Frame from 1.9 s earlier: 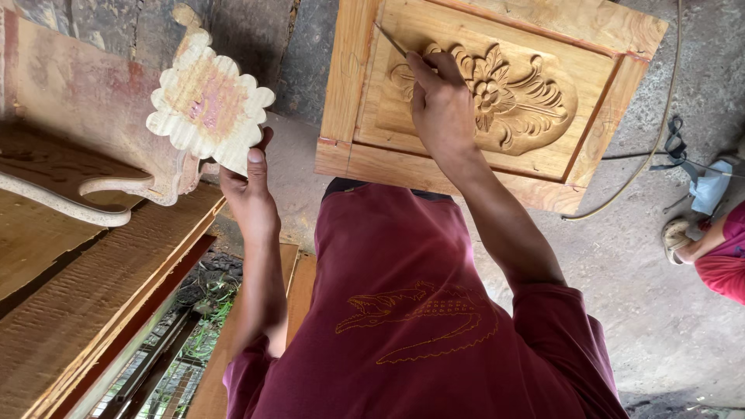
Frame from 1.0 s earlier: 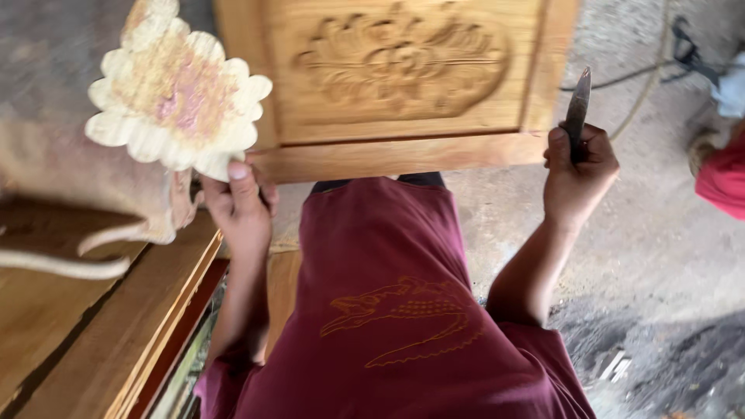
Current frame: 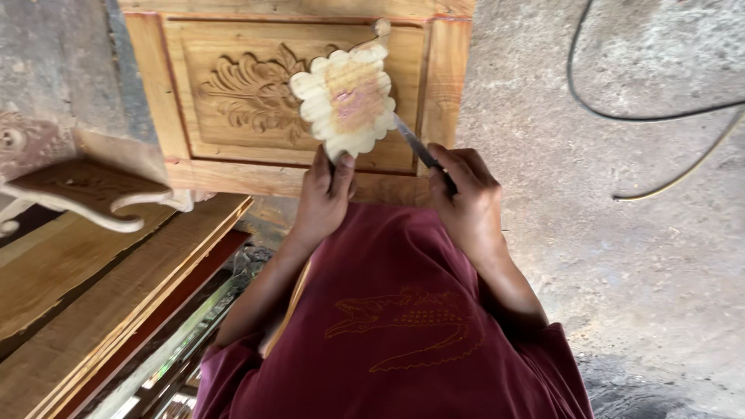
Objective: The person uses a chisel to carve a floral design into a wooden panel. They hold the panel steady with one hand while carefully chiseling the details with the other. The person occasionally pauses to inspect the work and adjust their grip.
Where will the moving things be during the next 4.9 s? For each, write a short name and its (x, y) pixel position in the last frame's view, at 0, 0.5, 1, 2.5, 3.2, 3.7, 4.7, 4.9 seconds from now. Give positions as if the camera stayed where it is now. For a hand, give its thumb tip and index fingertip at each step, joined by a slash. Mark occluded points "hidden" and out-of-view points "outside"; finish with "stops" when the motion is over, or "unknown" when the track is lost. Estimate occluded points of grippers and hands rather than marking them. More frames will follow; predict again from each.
scalloped wooden palette with pink putty: (346, 100) (354, 102) (361, 104) (336, 89) stops
metal knife-like blade tool: (418, 147) (387, 130) (378, 137) (458, 66) (469, 73) (463, 79) (467, 69) (465, 73)
left hand: (348, 156)/(350, 147) (358, 160)/(349, 152) (361, 159)/(350, 151) (336, 146)/(324, 110) stops
right hand: (441, 170)/(436, 151) (413, 157)/(405, 136) (402, 159)/(395, 141) (453, 119)/(461, 82) (468, 119)/(472, 95) (463, 123)/(464, 102) (470, 109)/(469, 93) (470, 110)/(466, 98)

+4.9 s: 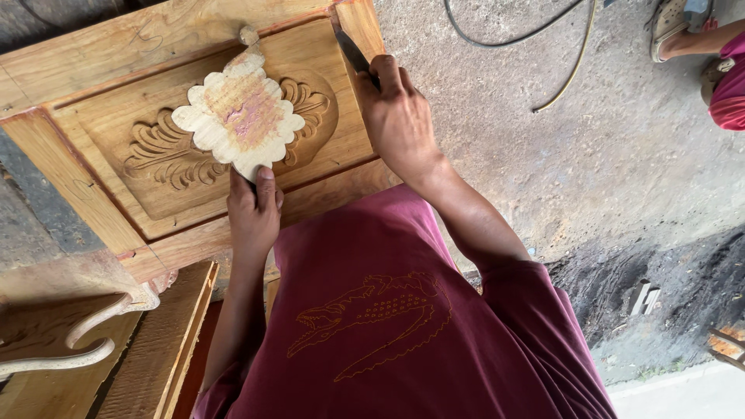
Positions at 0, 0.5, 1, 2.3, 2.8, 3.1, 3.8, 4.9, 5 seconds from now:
scalloped wooden palette with pink putty: (240, 116) (240, 117) (241, 116) (253, 119) (258, 117) (250, 116) stops
metal knife-like blade tool: (354, 54) (350, 50) (349, 50) (308, 125) (306, 144) (351, 54) (340, 50) (350, 60) (347, 52)
left hand: (266, 168)/(245, 146) (267, 169)/(246, 147) (267, 168)/(250, 148) (277, 171)/(265, 149) (277, 168)/(244, 145) (271, 167)/(259, 146) (271, 168)/(258, 153) stops
right hand: (374, 84)/(365, 75) (377, 94)/(367, 69) (374, 93)/(362, 70) (346, 143)/(328, 126) (347, 156)/(327, 145) (381, 94)/(368, 70) (360, 99)/(354, 69) (368, 95)/(362, 78) (369, 89)/(362, 74)

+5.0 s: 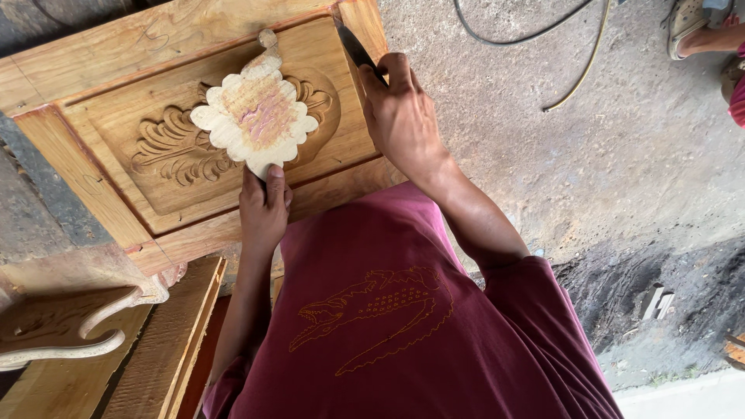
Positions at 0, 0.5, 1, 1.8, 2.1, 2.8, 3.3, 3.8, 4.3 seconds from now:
metal knife-like blade tool: (356, 49) (360, 56) (358, 56) (354, 55) (363, 52) (357, 51) (364, 57) (307, 124) (329, 121)
right hand: (377, 86)/(371, 71) (388, 102)/(378, 76) (381, 103)/(370, 71) (382, 101)/(368, 76) (383, 100)/(376, 76) (376, 89)/(367, 68) (390, 89)/(373, 71) (346, 145)/(332, 134) (369, 138)/(341, 128)

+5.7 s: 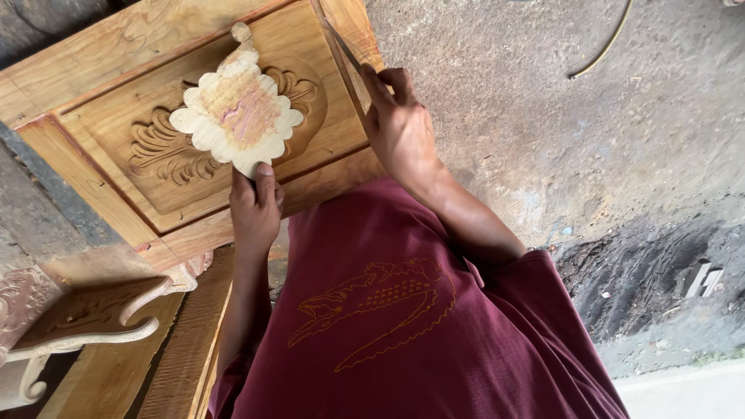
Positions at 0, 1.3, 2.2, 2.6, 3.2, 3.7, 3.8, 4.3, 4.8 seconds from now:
metal knife-like blade tool: (349, 54) (345, 50) (344, 43) (346, 47) (340, 52) (345, 45) (344, 46) (347, 43) (343, 39)
right hand: (384, 105)/(366, 70) (374, 80)/(359, 69) (369, 74)/(359, 62) (371, 77)/(361, 69) (366, 86)/(357, 62) (363, 80)/(354, 64) (364, 81)/(355, 67) (372, 80)/(363, 66) (361, 67)/(355, 60)

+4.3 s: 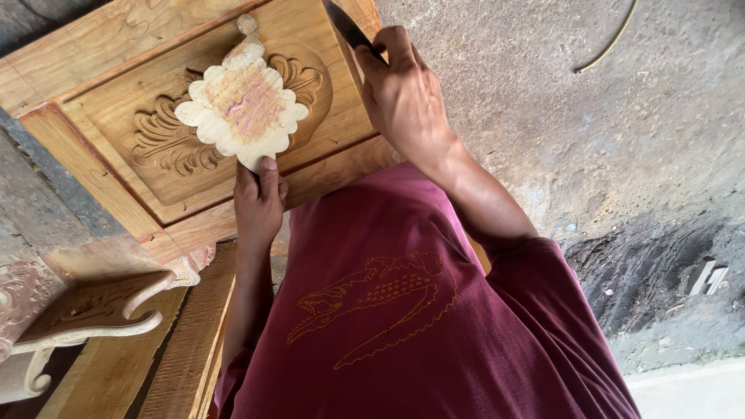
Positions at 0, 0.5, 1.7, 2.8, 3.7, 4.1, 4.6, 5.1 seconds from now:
scalloped wooden palette with pink putty: (242, 107) (241, 107) (238, 103) (228, 101) (230, 101) (228, 100) (241, 97) (224, 100)
metal knife-like blade tool: (349, 28) (345, 24) (319, 122) (344, 47) (347, 48) (344, 41) (367, 58) (348, 104)
left hand: (268, 158)/(260, 141) (267, 159)/(259, 141) (263, 159)/(260, 140) (258, 151)/(248, 134) (260, 154)/(249, 133) (258, 153)/(250, 134) (265, 156)/(252, 134) (250, 147)/(255, 142)
right hand: (375, 68)/(366, 53) (363, 54)/(358, 47) (356, 129)/(346, 119) (378, 97)/(364, 60) (380, 92)/(367, 54) (375, 84)/(364, 45) (401, 95)/(394, 61) (384, 121)/(380, 114)

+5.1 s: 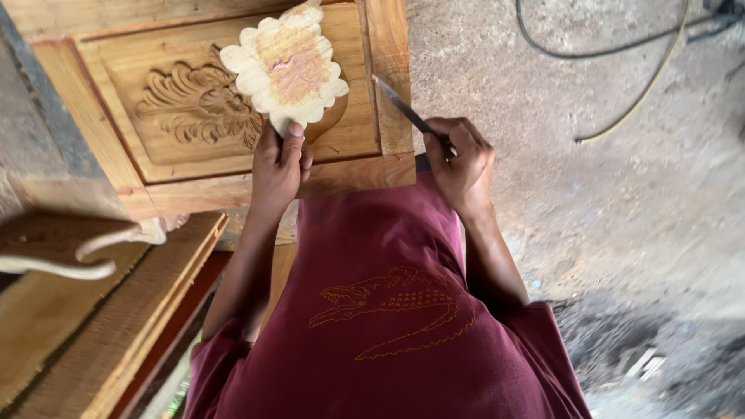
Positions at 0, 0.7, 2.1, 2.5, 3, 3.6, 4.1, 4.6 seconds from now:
scalloped wooden palette with pink putty: (286, 70) (274, 87) (227, 40) (226, 30) (224, 31) stops
metal knife-like blade tool: (404, 108) (320, 96) (390, 85) (373, 54) (364, 48) (361, 52) (366, 41) (366, 47)
left hand: (298, 122)/(300, 118) (292, 138)/(289, 135) (252, 94)/(261, 99) (254, 87)/(258, 87) stops
right hand: (432, 134)/(432, 127) (356, 118)/(342, 96) (417, 119)/(410, 112) (399, 100)/(387, 76) (383, 97)/(380, 66) (377, 98)/(370, 77) (387, 78)/(382, 66) (385, 83)/(380, 68)

